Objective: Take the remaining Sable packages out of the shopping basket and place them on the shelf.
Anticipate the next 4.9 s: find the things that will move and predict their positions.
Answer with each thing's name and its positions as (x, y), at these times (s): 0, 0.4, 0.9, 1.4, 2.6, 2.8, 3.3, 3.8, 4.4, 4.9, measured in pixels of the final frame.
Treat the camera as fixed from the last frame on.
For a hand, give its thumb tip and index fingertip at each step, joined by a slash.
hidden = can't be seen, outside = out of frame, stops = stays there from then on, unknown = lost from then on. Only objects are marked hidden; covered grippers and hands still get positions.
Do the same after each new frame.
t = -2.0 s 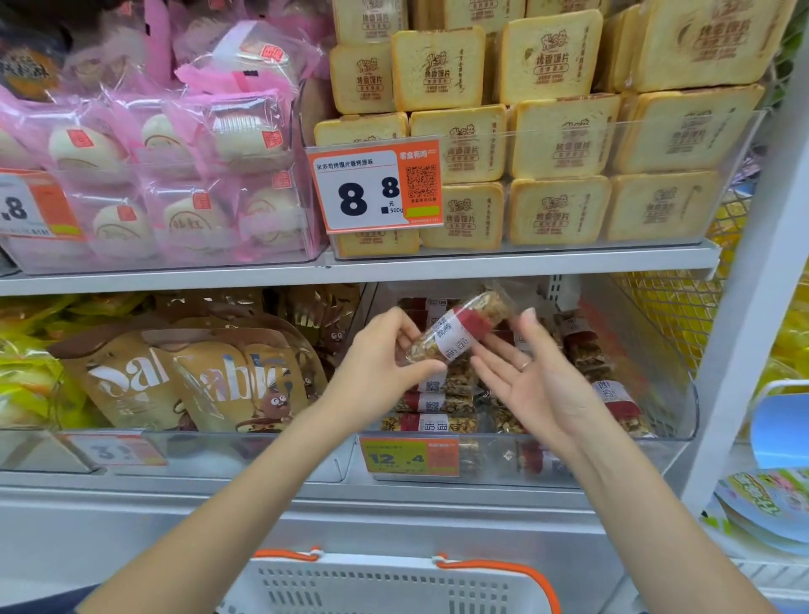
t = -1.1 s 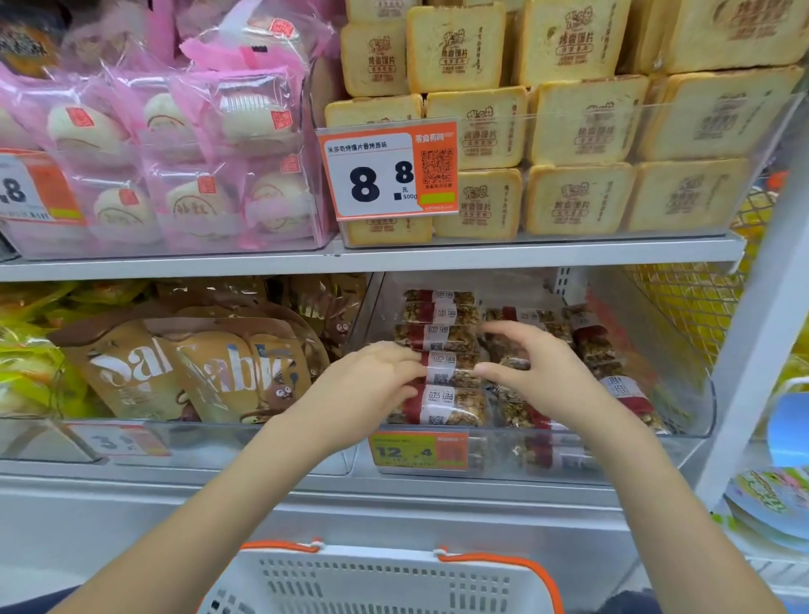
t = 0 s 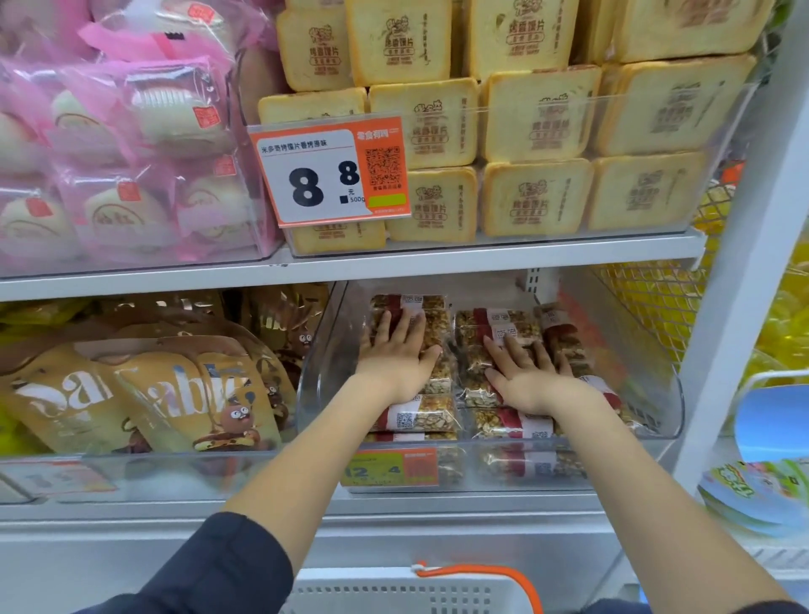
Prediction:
brown Sable pouch: (196, 399) (196, 399) (196, 399) (186, 433) (157, 424) (155, 423) (157, 424) (158, 427) (158, 424) (165, 424)
brown Sable pouch: (63, 399) (63, 399) (63, 399) (48, 380) hidden hidden hidden hidden hidden hidden
brown Sable pouch: hidden hidden hidden (84, 326) (87, 364) (120, 357) (172, 325) (198, 321) (152, 324) (127, 331)
left hand: (435, 343)/(421, 313) (361, 372)/(370, 326) (83, 400)/(54, 336) (106, 430)/(70, 436) (57, 411)/(45, 409) (54, 414)/(37, 416) (51, 413)/(44, 415) (53, 412)/(43, 415) (52, 419)/(46, 417) (66, 414)/(50, 410)
right hand: (486, 366)/(486, 340) (467, 333)/(457, 329) (154, 357)/(177, 295) (121, 339)/(161, 329) (163, 397)/(142, 371) (174, 382)/(154, 338) (208, 310)/(208, 317) (220, 299)/(231, 295) (191, 361)/(182, 356) (222, 325)/(232, 339)

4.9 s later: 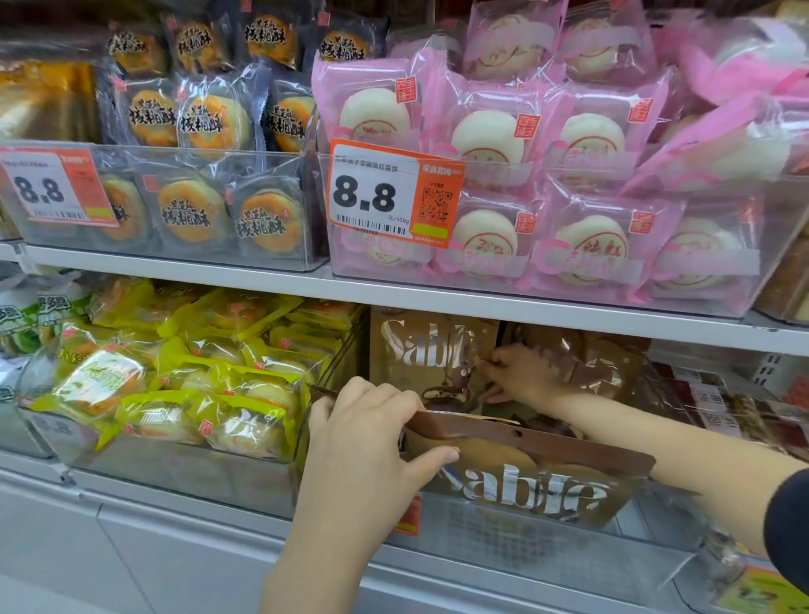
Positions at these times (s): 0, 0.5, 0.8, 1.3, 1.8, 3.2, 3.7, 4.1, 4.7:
brown Sable pouch: (531, 479) (524, 477) (531, 476) (535, 479) (524, 480) (516, 487) (534, 497) (554, 503) (570, 507)
brown Sable pouch: hidden hidden hidden (447, 421) (457, 418) (420, 382) (425, 396) (413, 398) (368, 442)
brown Sable pouch: (584, 367) (584, 367) (584, 367) (584, 367) (584, 367) (584, 367) (592, 405) (629, 485) (671, 524)
left hand: (463, 448)/(423, 436) (448, 456)/(439, 417) (445, 451)/(459, 400) (442, 440)/(453, 405) (443, 441)/(480, 392) (450, 453)/(456, 435) (519, 466)/(504, 442) (519, 475)/(512, 463) (506, 490)/(537, 489)
right hand: (475, 361)/(487, 378) (498, 375)/(497, 356) (479, 416)/(460, 403) (471, 362)/(486, 387) (490, 443)/(471, 401) (463, 391)/(469, 386) (606, 364)/(637, 331) (614, 419)/(595, 409) (641, 479)/(667, 472)

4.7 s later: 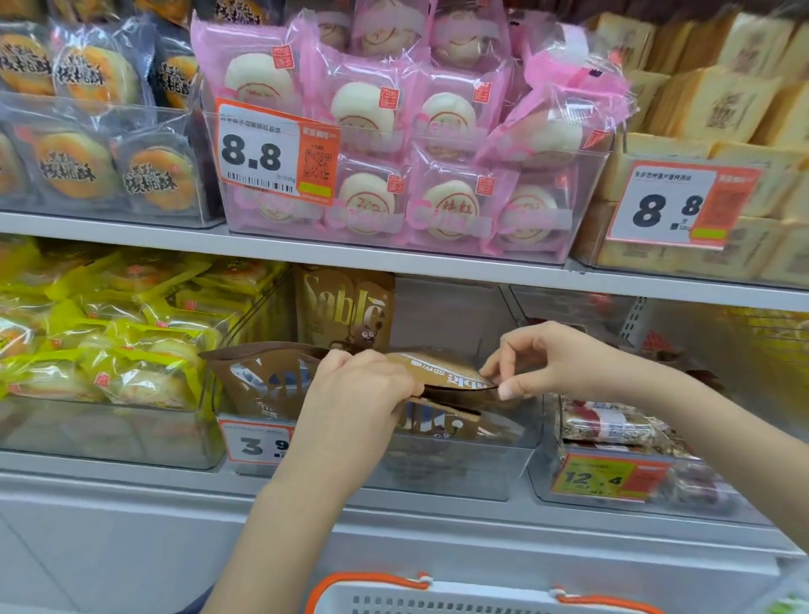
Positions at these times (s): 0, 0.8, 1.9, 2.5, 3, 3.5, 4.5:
brown Sable pouch: (442, 424) (436, 427) (419, 425) (422, 426) (420, 425) (423, 441) (421, 442)
brown Sable pouch: (436, 373) (443, 388) (433, 386) (434, 391) (436, 389) (442, 416) (444, 415)
brown Sable pouch: hidden (426, 354) (437, 322) (440, 322) (444, 307) (444, 307) hidden
brown Sable pouch: hidden hidden hidden hidden hidden (436, 362) (441, 335)
left hand: (389, 414)/(413, 409) (383, 442)/(414, 413) (401, 402)/(417, 390) (403, 405)/(418, 395) (389, 439)/(409, 420) stops
right hand: (494, 395)/(513, 388) (463, 376)/(469, 373) (480, 295)/(439, 267) (459, 334)/(409, 321) (431, 352)/(410, 342) (485, 338)/(442, 333) (468, 327)/(416, 318)

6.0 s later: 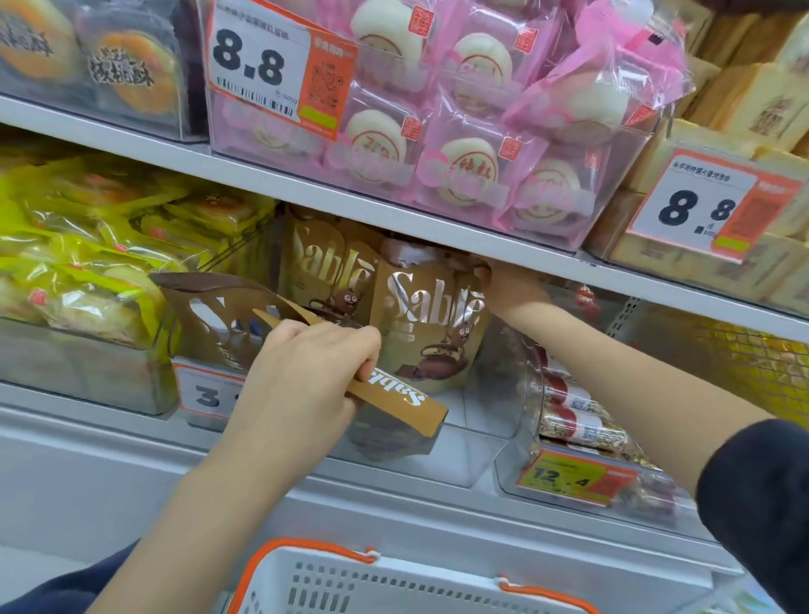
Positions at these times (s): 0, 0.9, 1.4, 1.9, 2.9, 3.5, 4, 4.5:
brown Sable pouch: (392, 411) (390, 409) (396, 408) (410, 397) (429, 327) (424, 336) (446, 324) (443, 316)
brown Sable pouch: (221, 323) (233, 319) (236, 316) (234, 313) (315, 324) (312, 324) (319, 309) (317, 293)
brown Sable pouch: (427, 317) (425, 307) (435, 309) (440, 293) hidden hidden hidden hidden
left hand: (341, 391)/(359, 374) (352, 402)/(369, 383) (358, 398)/(375, 379) (360, 358)/(371, 314) (288, 253)/(285, 247) (275, 312)/(277, 231) (277, 382)/(354, 267) (300, 373)/(368, 306)
right hand: (480, 267)/(480, 267) (428, 348)/(386, 336) (439, 373)/(380, 322) (405, 370)/(387, 351) (481, 285)/(486, 288) (464, 330)/(436, 304) (439, 375)/(363, 374) (440, 398)/(369, 372)

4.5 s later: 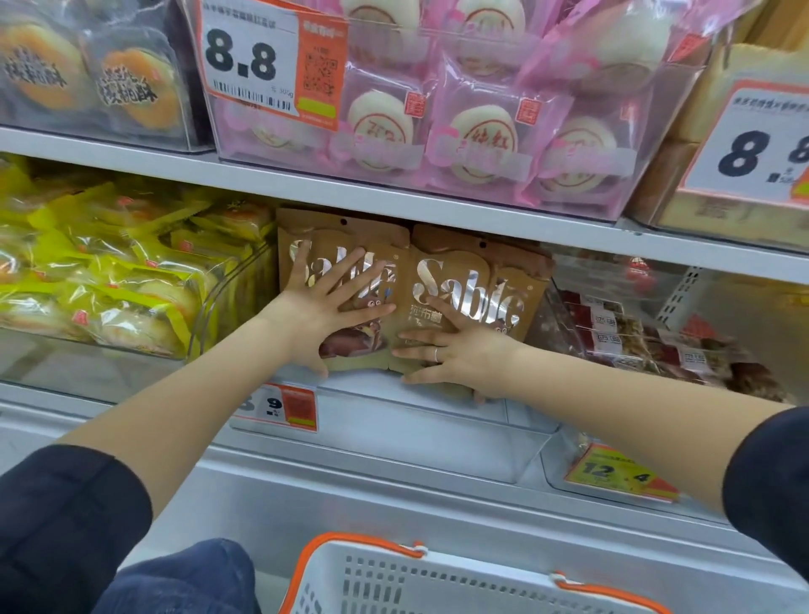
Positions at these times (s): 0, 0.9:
brown Sable pouch: (474, 304) (490, 331)
left hand: (333, 372)/(394, 301) (441, 422)/(432, 381)
right hand: (478, 390)/(402, 367) (528, 398)/(508, 383)

